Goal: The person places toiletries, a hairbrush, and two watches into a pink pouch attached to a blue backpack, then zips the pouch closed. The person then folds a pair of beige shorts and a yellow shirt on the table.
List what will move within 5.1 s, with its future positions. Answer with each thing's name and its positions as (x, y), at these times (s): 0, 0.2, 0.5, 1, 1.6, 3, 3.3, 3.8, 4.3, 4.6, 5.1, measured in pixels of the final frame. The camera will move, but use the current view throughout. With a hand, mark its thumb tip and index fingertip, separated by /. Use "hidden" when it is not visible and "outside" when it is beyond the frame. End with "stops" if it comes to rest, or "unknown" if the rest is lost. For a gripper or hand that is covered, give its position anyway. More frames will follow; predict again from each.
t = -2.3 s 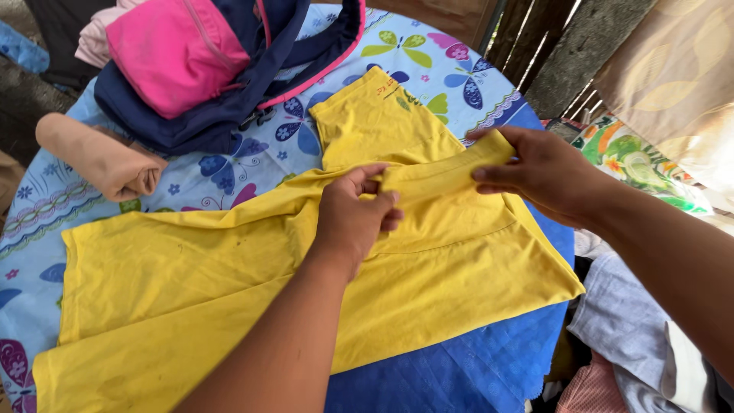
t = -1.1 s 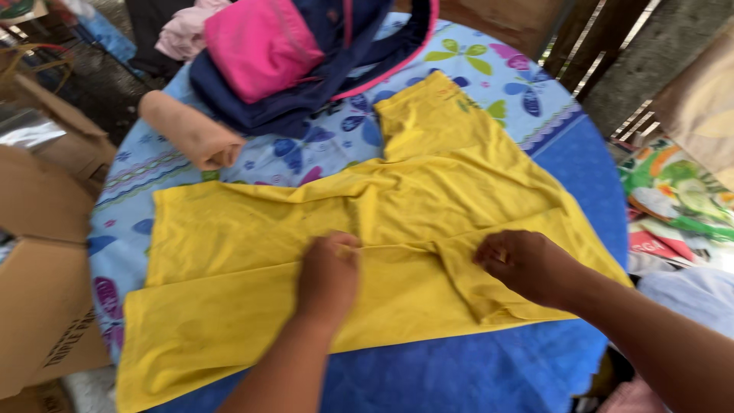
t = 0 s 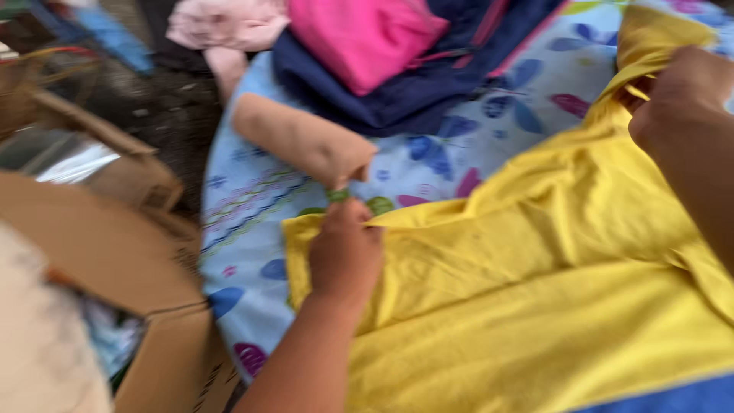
yellow shirt: (539, 270) (524, 271) (549, 291) (537, 280) (636, 289) (554, 293) (580, 295) (595, 300) (596, 329) (595, 327) (581, 326)
left hand: (378, 226)/(365, 218) (373, 247)/(361, 229) (392, 300)/(384, 275) (710, 324)/(729, 240) outside (699, 246)/(668, 230) (530, 254)/(511, 240) (329, 294)/(324, 298) (316, 301)/(313, 305) (358, 383)/(338, 375) (340, 382)/(310, 346)
right hand: (660, 61)/(648, 61) outside outside outside outside outside outside (464, 315)/(452, 321) (488, 279)/(483, 282) (514, 327)/(507, 347) (701, 296)/(701, 297)

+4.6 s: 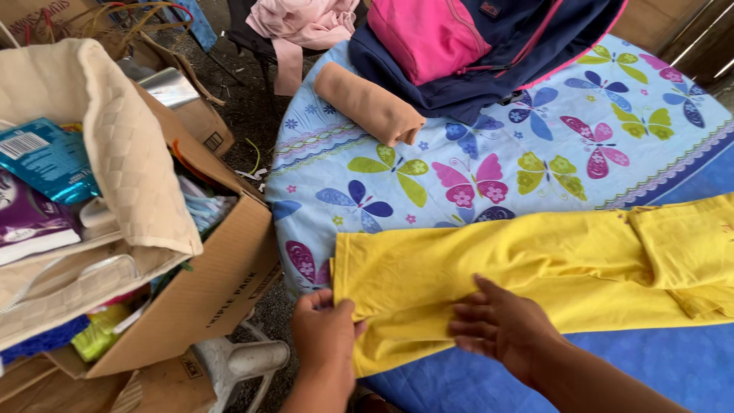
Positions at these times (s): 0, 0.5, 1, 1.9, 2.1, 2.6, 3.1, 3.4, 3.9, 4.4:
yellow shirt: (545, 275) (536, 284) (551, 284) (566, 268) (585, 258) (600, 214) (609, 231) (579, 231) (573, 234) (574, 242)
left hand: (353, 291)/(336, 288) (337, 296)/(317, 265) (407, 289)/(404, 244) (686, 319)/(676, 253) (732, 289)/(707, 229) (687, 271)/(662, 220) (468, 243)/(465, 211) (438, 255)/(433, 238) (427, 261)/(436, 244) (423, 266)/(444, 260)
right hand: (483, 280)/(475, 300) (635, 283)/(636, 289) (697, 289)/(676, 306) (728, 261)/(727, 245) outside (681, 214)/(694, 183) (533, 283)/(539, 266) (443, 320)/(458, 292) (441, 334)/(456, 303) (465, 315)/(462, 324)

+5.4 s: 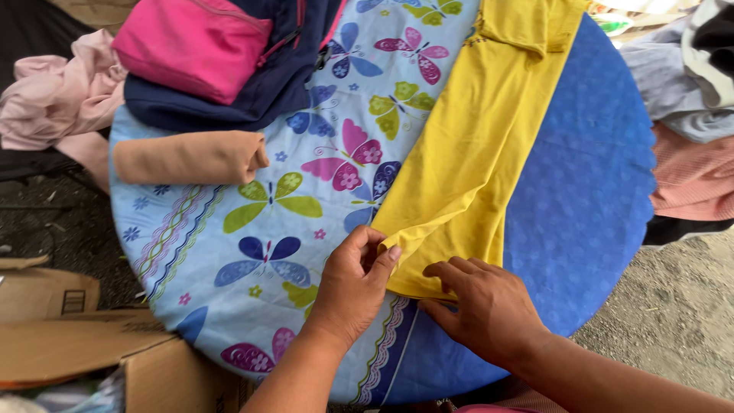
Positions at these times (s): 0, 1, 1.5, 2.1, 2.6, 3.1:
left hand: (399, 250)/(391, 252) (397, 232)/(391, 223) (444, 287)/(441, 278) (391, 286)/(410, 263) (366, 271)/(393, 245) (377, 247)/(390, 232)
right hand: (427, 305)/(429, 277) (402, 260)/(410, 256) (472, 253)/(471, 234) (447, 310)/(445, 288) (450, 285)/(449, 277) (432, 308)/(444, 263)

